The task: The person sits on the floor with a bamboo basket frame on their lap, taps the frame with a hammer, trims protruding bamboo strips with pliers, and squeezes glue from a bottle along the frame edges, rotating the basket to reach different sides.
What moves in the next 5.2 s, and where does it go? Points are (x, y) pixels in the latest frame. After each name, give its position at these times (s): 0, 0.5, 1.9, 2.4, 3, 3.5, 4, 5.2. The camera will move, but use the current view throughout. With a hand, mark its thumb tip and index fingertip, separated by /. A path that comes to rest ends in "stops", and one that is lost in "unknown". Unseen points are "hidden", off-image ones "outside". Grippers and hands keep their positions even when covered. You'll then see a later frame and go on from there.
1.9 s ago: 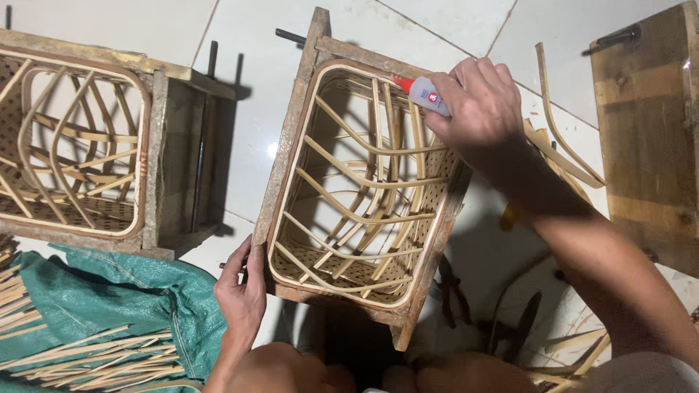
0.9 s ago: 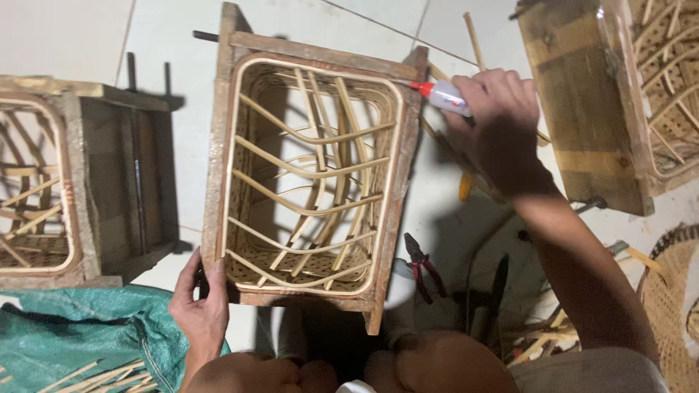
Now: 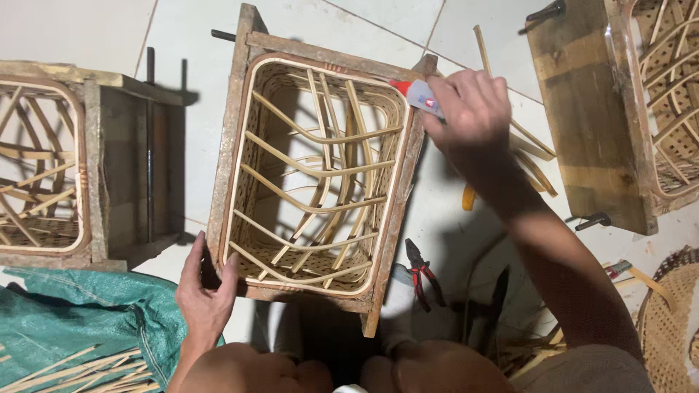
small glue bottle with red nozzle: (422, 96) (462, 135) (405, 194) (400, 196) (383, 231) (365, 294) (333, 276) (301, 132)
bamboo basket in wooden frame: (318, 176) (321, 170) (319, 177) (319, 176) (323, 183) (326, 183) (333, 162) (320, 155)
left hand: (233, 258)/(200, 233) (228, 249)/(203, 230) (219, 230)/(200, 207) (224, 226)/(202, 204) (226, 219)/(204, 195) (229, 218)/(208, 194) (233, 214)/(210, 189) (201, 209)/(215, 194)
right hand: (425, 102)/(435, 85) (465, 139)/(470, 121) (414, 179)/(411, 177) (418, 186)/(401, 181) (395, 232)/(380, 220) (364, 306)/(366, 287) (334, 287)/(335, 267) (318, 135)/(302, 119)

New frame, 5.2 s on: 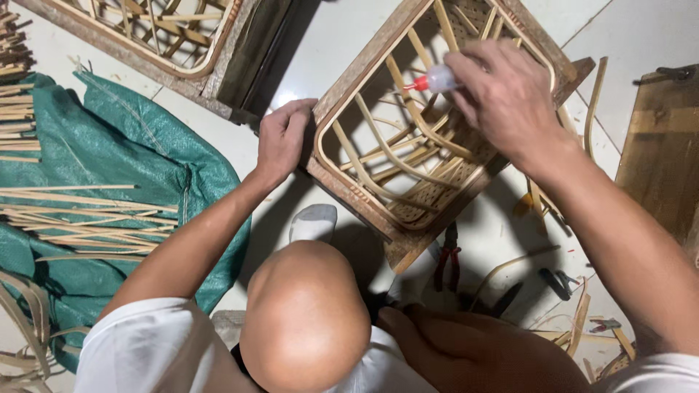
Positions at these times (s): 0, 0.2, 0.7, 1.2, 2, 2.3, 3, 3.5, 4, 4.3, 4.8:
small glue bottle with red nozzle: (439, 79) (407, 61) (379, 73) (449, 7) outside outside outside (493, 46) (518, 67) (517, 68) (511, 207)
bamboo basket in wooden frame: (435, 109) (435, 101) (438, 100) (435, 110) (431, 111) (431, 116) (430, 119) (427, 120) (424, 124) (422, 122) (428, 127)
left hand: (303, 109)/(314, 103) (303, 109)/(314, 105) (307, 111)/(315, 106) (303, 117)/(308, 112) (296, 129)/(301, 119) (291, 127)/(295, 117) (289, 127)/(292, 117) (288, 126)/(289, 114) (284, 125)/(286, 113) (281, 123)/(282, 109) (245, 117)/(248, 100)
right hand: (453, 88)/(449, 66) (431, 50)/(416, 41) (397, 62)/(384, 50) (474, 4)/outside unknown

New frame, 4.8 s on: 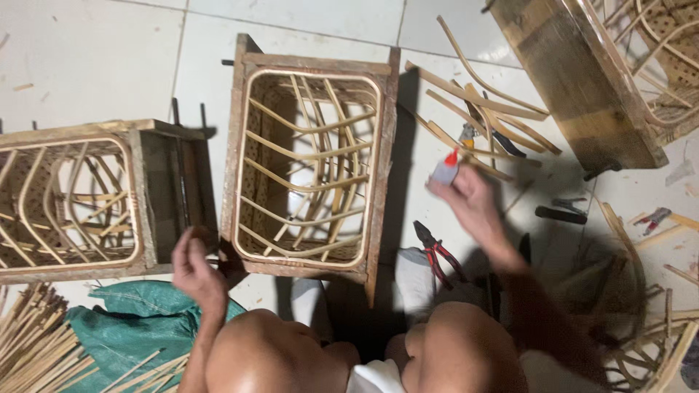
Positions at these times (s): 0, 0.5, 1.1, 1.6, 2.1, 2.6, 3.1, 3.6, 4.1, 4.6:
small glue bottle with red nozzle: (444, 171) (389, 189) (398, 195) (401, 241) (391, 234) (397, 255) (393, 272) (478, 208) hidden hidden
bamboo basket in wooden frame: (68, 204) (68, 204) (68, 204) (68, 204) (68, 204) (68, 204) (68, 204) (84, 199) (58, 151) (93, 25)
left hand: (192, 244)/(190, 230) (96, 293)/(65, 299) (112, 306)/(89, 310) (103, 314)/(85, 316) (105, 312)/(87, 307) (76, 275)/(74, 270) (91, 244)/(100, 237) (94, 236)/(76, 242) (101, 187)/(67, 191) (219, 80)/(206, 54)
right hand: (434, 183)/(436, 170) (391, 190)/(385, 196) (402, 193)/(393, 200) (400, 241)/(393, 236) (395, 235)/(387, 238) (398, 259)/(392, 255) (392, 274)/(387, 274) (461, 208)/(473, 195) (455, 223)/(465, 211) (425, 194)/(426, 184)

